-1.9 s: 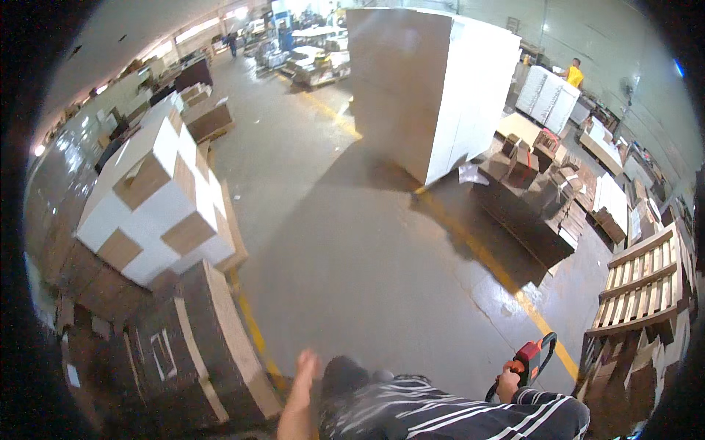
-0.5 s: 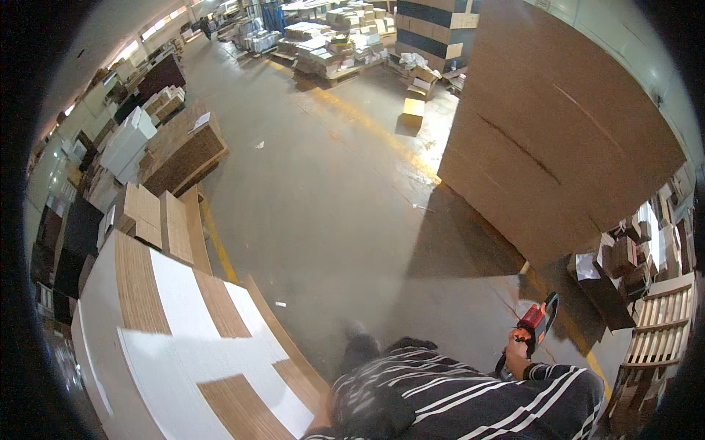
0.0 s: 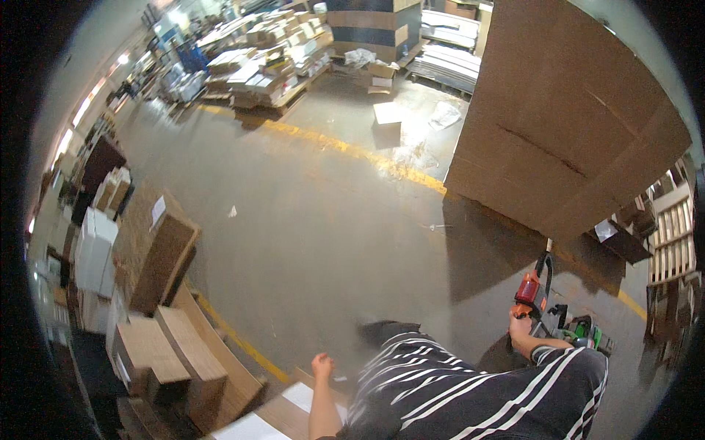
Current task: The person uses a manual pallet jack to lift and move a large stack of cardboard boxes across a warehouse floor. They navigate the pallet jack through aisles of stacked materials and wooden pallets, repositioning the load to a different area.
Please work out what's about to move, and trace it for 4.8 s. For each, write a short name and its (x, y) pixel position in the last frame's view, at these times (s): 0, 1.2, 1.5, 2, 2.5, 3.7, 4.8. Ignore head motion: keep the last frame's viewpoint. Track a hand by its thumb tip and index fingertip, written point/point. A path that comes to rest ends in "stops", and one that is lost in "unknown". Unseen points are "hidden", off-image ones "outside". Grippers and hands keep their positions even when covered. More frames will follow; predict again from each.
green pallet jack with orange and red handle: (573, 330) (367, 192) (345, 171) (296, 138) (238, 120) (179, 104) (182, 95)
left hand: (330, 359)/(328, 355) (277, 133)/(283, 130) (299, 115)/(308, 111) (258, 134)/(262, 139) (227, 123)/(230, 123) (174, 103)/(178, 104) (192, 89)/(192, 90)
right hand: (511, 311)/(521, 315) (287, 186)/(294, 197) (273, 171)/(279, 180) (227, 166)/(226, 171) (199, 152)/(198, 152) (161, 114)/(160, 121) (174, 98)/(175, 103)

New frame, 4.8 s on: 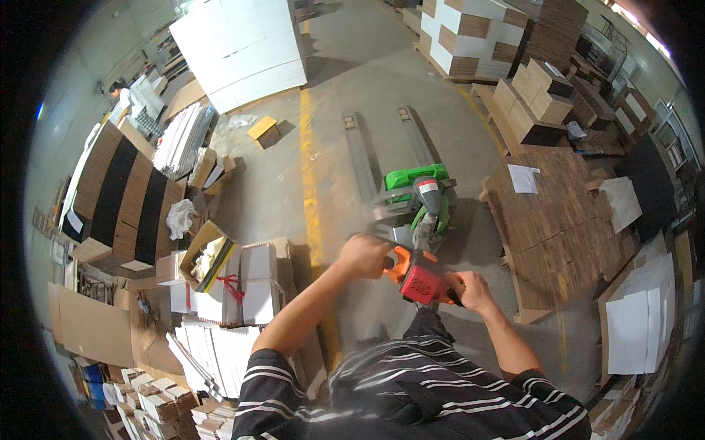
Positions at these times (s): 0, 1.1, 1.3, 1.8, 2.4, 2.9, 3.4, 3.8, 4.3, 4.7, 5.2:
green pallet jack with orange and red handle: (416, 196) (435, 92) (429, 83) (420, 50) (406, 27) (396, 16) (375, 11) (362, 9) outside outside (343, 4)
left hand: (379, 266)/(381, 254) (460, 146)/(457, 144) (466, 132)/(466, 130) (456, 72)/(458, 73) (435, 45)/(434, 47) (412, 30)/(411, 31) (407, 20)/(406, 21) (399, 13)/(398, 14) (375, 4)/(374, 5) (373, 6)/(371, 6) (371, 11)/(369, 10)
right hand: (445, 275)/(449, 283) (500, 147)/(503, 148) (506, 133)/(508, 130) (484, 69)/(490, 77) (453, 35)/(460, 43) (430, 25)/(435, 31) (416, 12)/(418, 15) (399, 5)/(400, 7) outside/(376, 1) outside/(375, 2) (371, 2)/(373, 8)

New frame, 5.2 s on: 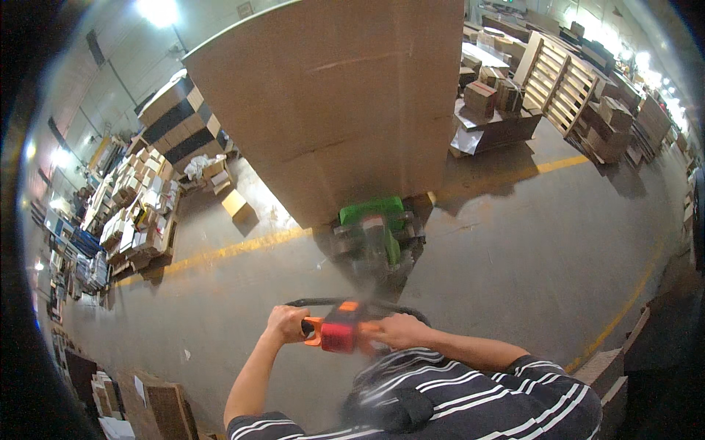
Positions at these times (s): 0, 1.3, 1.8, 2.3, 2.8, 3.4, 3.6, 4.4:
green pallet jack with orange and red handle: (372, 229) (379, 215) (374, 214) (368, 204) (337, 199) (329, 187) (330, 187) (349, 196)
left hand: (310, 328)/(301, 322) (352, 325)/(342, 323) (358, 320)/(350, 317) (290, 305)/(287, 301) (268, 249)/(265, 241) (279, 227)/(276, 220) (278, 228)/(278, 219) (327, 320)/(332, 311)
right hand: (365, 332)/(380, 338) (406, 318)/(413, 314) (418, 312)/(424, 302) (344, 325)/(353, 326) (293, 293)/(306, 291) (296, 281)/(312, 283) (300, 283)/(317, 287) (403, 331)/(406, 325)

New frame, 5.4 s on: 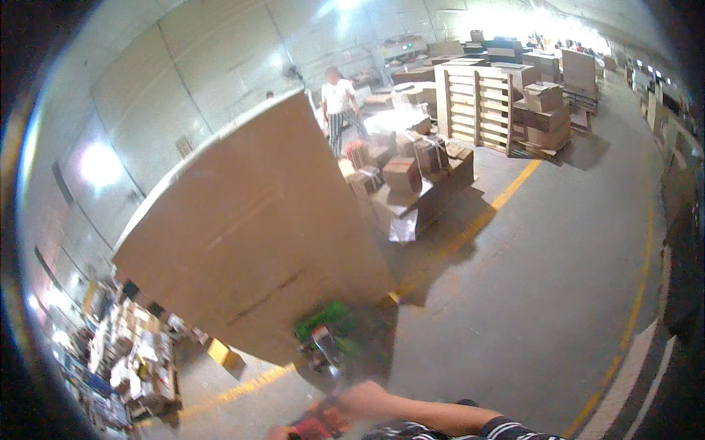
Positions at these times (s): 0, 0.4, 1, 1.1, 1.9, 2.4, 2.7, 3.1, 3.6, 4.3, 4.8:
green pallet jack with orange and red handle: (326, 339) (352, 320) (354, 324) (351, 324) (340, 333) (337, 334) (335, 335) (333, 326) (334, 322) (339, 317) (330, 327)
left hand: outside/(300, 436) (374, 418)/(371, 416) (403, 418)/(399, 417) (405, 419)/(401, 417) (417, 417)/(409, 413) (418, 419)/(408, 418) (415, 413)/(406, 414) (412, 416)/(403, 419) (415, 416)/(405, 420) (413, 420)/(405, 429) (404, 436)/outside
right hand: (341, 420)/(350, 405) (407, 390)/(403, 380) (425, 372)/(402, 369) (425, 372)/(398, 370) (436, 384)/(407, 386) (444, 375)/(407, 377) (442, 374)/(405, 373) (438, 375)/(400, 377) (434, 381)/(403, 383) (446, 384)/(435, 376) (444, 392)/(441, 381)

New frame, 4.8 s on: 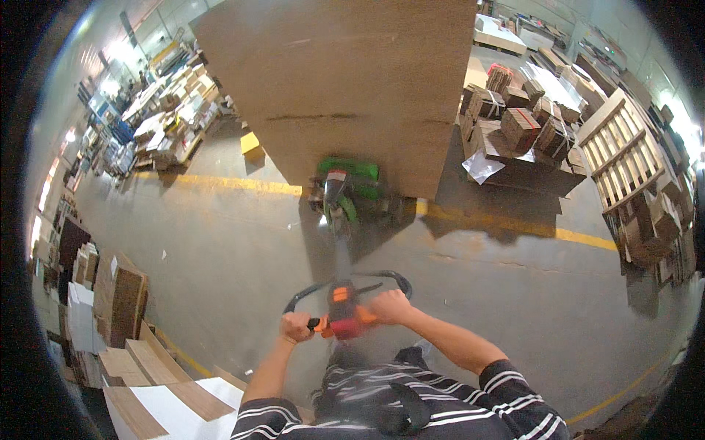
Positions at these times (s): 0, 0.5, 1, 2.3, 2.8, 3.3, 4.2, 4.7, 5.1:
green pallet jack with orange and red handle: (345, 189) (340, 191) (344, 202) (329, 282) (351, 302) (364, 307) (433, 339) (463, 345) (502, 350)
tall stack of white and brown cardboard: (336, 86) (336, 86) (347, 77) (310, 158) (340, 171) (351, 165) (421, 183) (449, 192) (503, 215)
left hand: (311, 324)/(303, 324) (276, 311)/(265, 310) (269, 316)/(260, 313) (263, 381)/(257, 382) (299, 412)/(290, 413) outside outside (487, 429)/(480, 436) (531, 411)/(522, 420)
right hand: (370, 323)/(378, 312) (318, 334)/(333, 326) (306, 344)/(325, 331) (315, 411)/(322, 398) (360, 431)/(364, 414) (422, 430)/(417, 416) (501, 416)/(493, 404) (530, 393)/(522, 385) (547, 376)/(538, 371)

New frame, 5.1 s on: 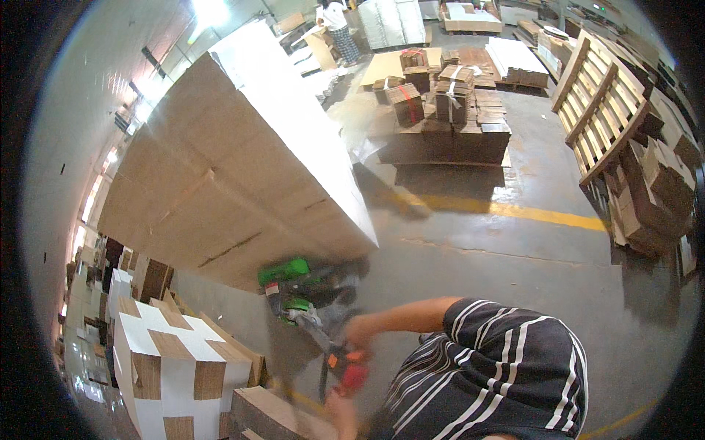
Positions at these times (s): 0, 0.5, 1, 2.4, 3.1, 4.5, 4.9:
green pallet jack with orange and red handle: (286, 288) (310, 310) (337, 320) (370, 331) (355, 328) (346, 290) (350, 271)
tall stack of white and brown cardboard: (237, 176) (234, 195) (240, 209) (259, 216) (241, 218) (253, 190) (266, 181)
left hand: (349, 388)/(337, 392) (395, 385)/(378, 386) (426, 397)/(407, 395) (327, 433)/(324, 434) (329, 430)/(328, 431) (305, 398)/(300, 402) (296, 402)/(287, 399)
right hand: (370, 354)/(363, 344) (409, 335)/(407, 326) (449, 346)/(431, 331) outside (385, 432)/(379, 425) (349, 405)/(368, 391) (335, 407)/(354, 395)

